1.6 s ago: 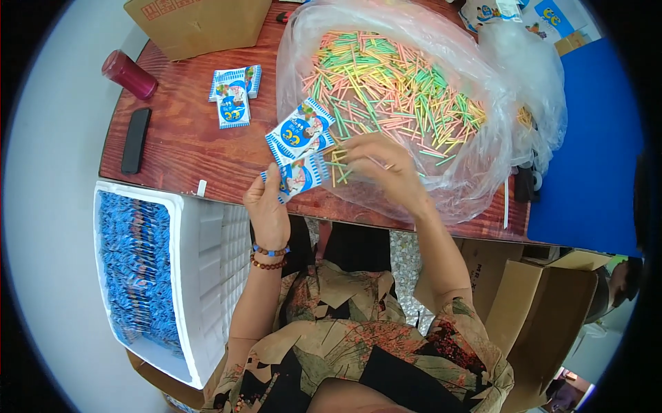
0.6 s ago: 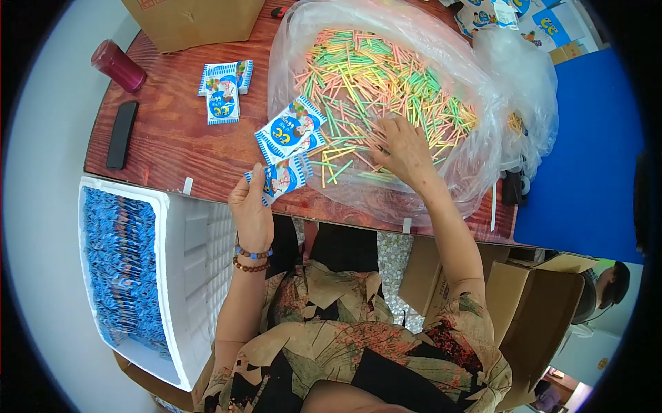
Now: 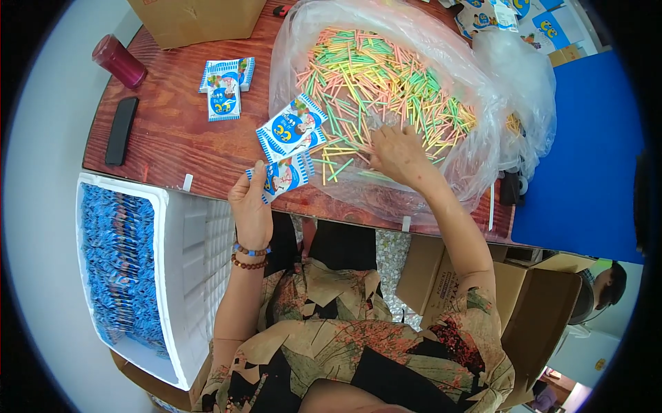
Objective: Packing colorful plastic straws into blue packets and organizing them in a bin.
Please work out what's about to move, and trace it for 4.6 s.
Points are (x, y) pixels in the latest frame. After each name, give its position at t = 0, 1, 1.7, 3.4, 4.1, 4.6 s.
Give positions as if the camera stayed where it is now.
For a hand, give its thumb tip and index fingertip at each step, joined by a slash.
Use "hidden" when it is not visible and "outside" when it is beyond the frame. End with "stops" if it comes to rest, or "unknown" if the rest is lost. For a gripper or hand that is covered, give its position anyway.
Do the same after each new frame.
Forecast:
blue and white packet: (282, 177) (280, 177) hidden (317, 161) (310, 163) (317, 159)
bunch of green and pink straws: (387, 132) (393, 132) (376, 140) (383, 137) (355, 147) (341, 150)
right hand: (378, 151)/(380, 141) (384, 134)/(387, 120) (365, 143)/(365, 135) (405, 124)/(401, 120) (365, 129)/(354, 127) (348, 139)/(338, 137)

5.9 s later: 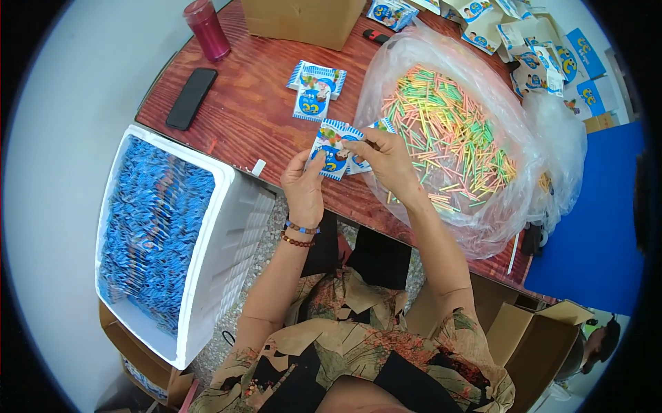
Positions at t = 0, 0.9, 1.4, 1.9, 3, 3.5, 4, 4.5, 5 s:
blue and white packet: (335, 149) (311, 102) stops
blue and white packet: (368, 145) (368, 145) (368, 144) (372, 130) (357, 160) (354, 185) (365, 193) (362, 194) (345, 192)
left hand: (320, 155)/(322, 146) (279, 160)/(273, 147) (337, 150)/(322, 137) (347, 132)/(340, 131) (342, 154)/(345, 150) (328, 174)/(337, 173) (343, 179)/(352, 177) (335, 182)/(347, 183) (324, 179)/(337, 180)
right hand: (350, 147)/(347, 150) (321, 93)/(323, 100) (384, 129)/(388, 116) (391, 119)/(392, 119) (381, 160)/(379, 157) (388, 184)/(386, 184) (373, 212)/(370, 201) (381, 214)/(380, 208) (424, 153)/(423, 148)

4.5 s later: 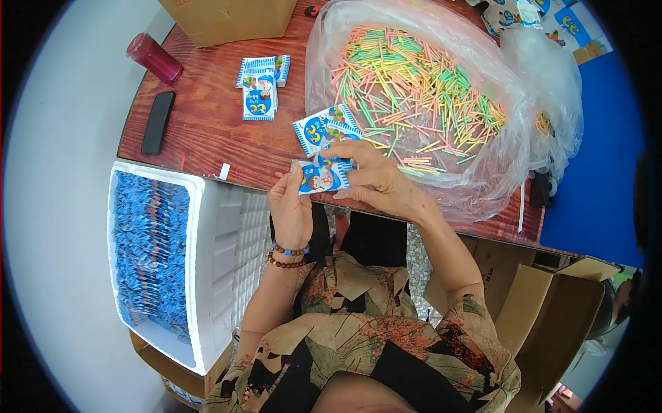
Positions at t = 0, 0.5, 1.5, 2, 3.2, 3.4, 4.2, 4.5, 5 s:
blue and white packet: (322, 176) (307, 176) (309, 178) (306, 177) (337, 153) (340, 151) (331, 155) (336, 158) (332, 154)
bunch of yellow and pink straws: hidden hidden (412, 68) (425, 99) (418, 122) (398, 129) (384, 145) (376, 154) (358, 142)
left hand: (293, 169)/(306, 167) (283, 169)/(296, 166) (286, 171)/(299, 168) (282, 170)/(294, 166) (304, 148)/(320, 147) (309, 146)/(326, 145) stops
right hand: (344, 192)/(342, 186) (387, 117)/(386, 112) (405, 74)/(404, 65) (422, 97)/(417, 96) (431, 111)/(433, 107) (414, 121)/(417, 114) (391, 140)/(396, 136) (376, 151)/(380, 145) (420, 126)/(420, 115)

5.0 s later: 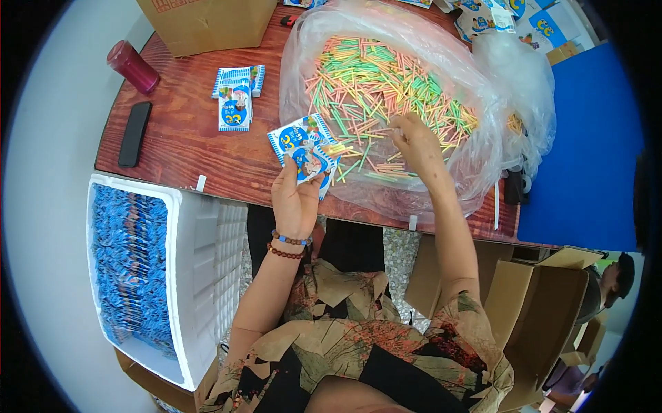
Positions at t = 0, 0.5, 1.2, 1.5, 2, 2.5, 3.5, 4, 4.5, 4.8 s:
blue and white packet: (309, 162) (306, 161) (289, 161) (278, 160) (231, 151) (237, 114) stops
blue and white packet: (327, 176) (327, 176) (327, 176) (327, 176) (327, 176) (327, 176) (309, 158) (309, 174) (304, 174) (302, 173)
bunch of yellow and pink straws: (334, 150) (331, 146) (305, 141) hidden hidden hidden hidden hidden hidden hidden
left hand: (285, 159)/(302, 153) (283, 161)/(300, 153) (267, 160)/(286, 151) (258, 160)/(276, 147) (211, 180)/(215, 162) (255, 142)/(239, 128) (302, 162)/(300, 155) (299, 168)/(300, 162) (282, 168)/(292, 164) (277, 168)/(292, 166)
right hand: (395, 133)/(395, 122) (402, 132)/(404, 125) (311, 150)/(305, 141) (309, 150)/(302, 130) (256, 145)/(253, 138) (243, 91)/(247, 89) (330, 148)/(331, 142) (329, 163)/(328, 158) (343, 176)/(339, 160) (335, 181)/(334, 159)

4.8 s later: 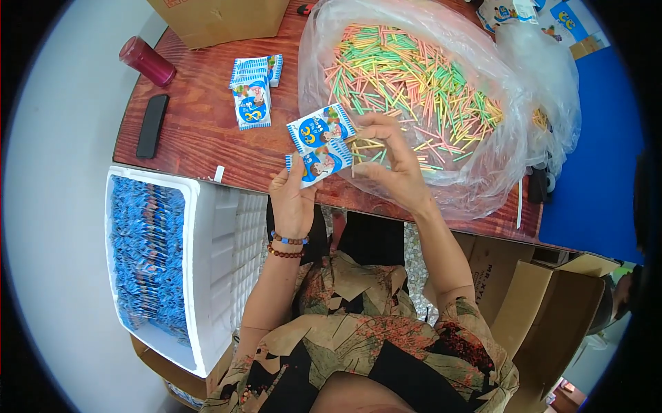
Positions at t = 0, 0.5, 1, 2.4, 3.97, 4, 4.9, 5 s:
blue and white packet: (321, 164) (330, 171) (315, 173) (307, 169) (334, 153) (337, 152) (360, 127) (358, 126)
bunch of pink straws: hidden hidden hidden (422, 64) (425, 121) (423, 120) (388, 113) hidden
left hand: (295, 159)/(311, 157) (308, 160)/(322, 160) (286, 165)/(300, 169) (281, 165)/(294, 163) (308, 151)/(322, 152) (311, 149)/(325, 149) (335, 123)/(348, 122) (334, 120)/(348, 119)
right hand: (353, 174)/(353, 151) (344, 184)/(333, 171) (428, 98)/(419, 88) (414, 66)/(413, 63) (433, 113)/(430, 109) (431, 113)/(428, 109) (397, 114)/(391, 104) (394, 112)/(383, 95)

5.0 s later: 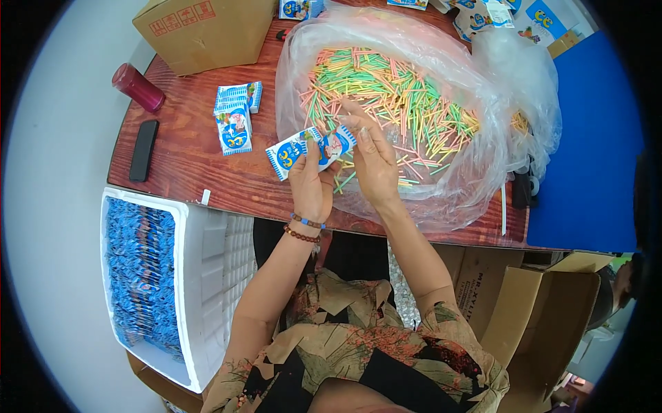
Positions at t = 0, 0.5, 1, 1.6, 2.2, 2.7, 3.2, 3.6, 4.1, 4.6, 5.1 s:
blue and white packet: (332, 148) (324, 142) (296, 139) (234, 135) stops
blue and white packet: (295, 152) (295, 152) (295, 152) (295, 152) (298, 149) (294, 148) (289, 149) (293, 169) (294, 176) (302, 179) (309, 186)
left hand: (310, 143)/(323, 141) (298, 151)/(309, 141) (249, 174)/(237, 161) (256, 161)/(234, 146) (272, 156)/(253, 140) (281, 149)/(277, 160) (277, 144)/(266, 132) (283, 164)/(285, 161) (271, 170)/(279, 168) (281, 168)/(290, 165) (280, 175)/(293, 182)
right hand: (362, 133)/(352, 117) (334, 150)/(331, 135) (311, 138)/(302, 126) (269, 121)/(268, 104) (310, 131)/(311, 125) (309, 141)/(307, 133) (308, 148)/(312, 143) (315, 160)/(312, 151) (319, 161)/(315, 161) (315, 202)/(304, 183) (324, 202)/(313, 188)

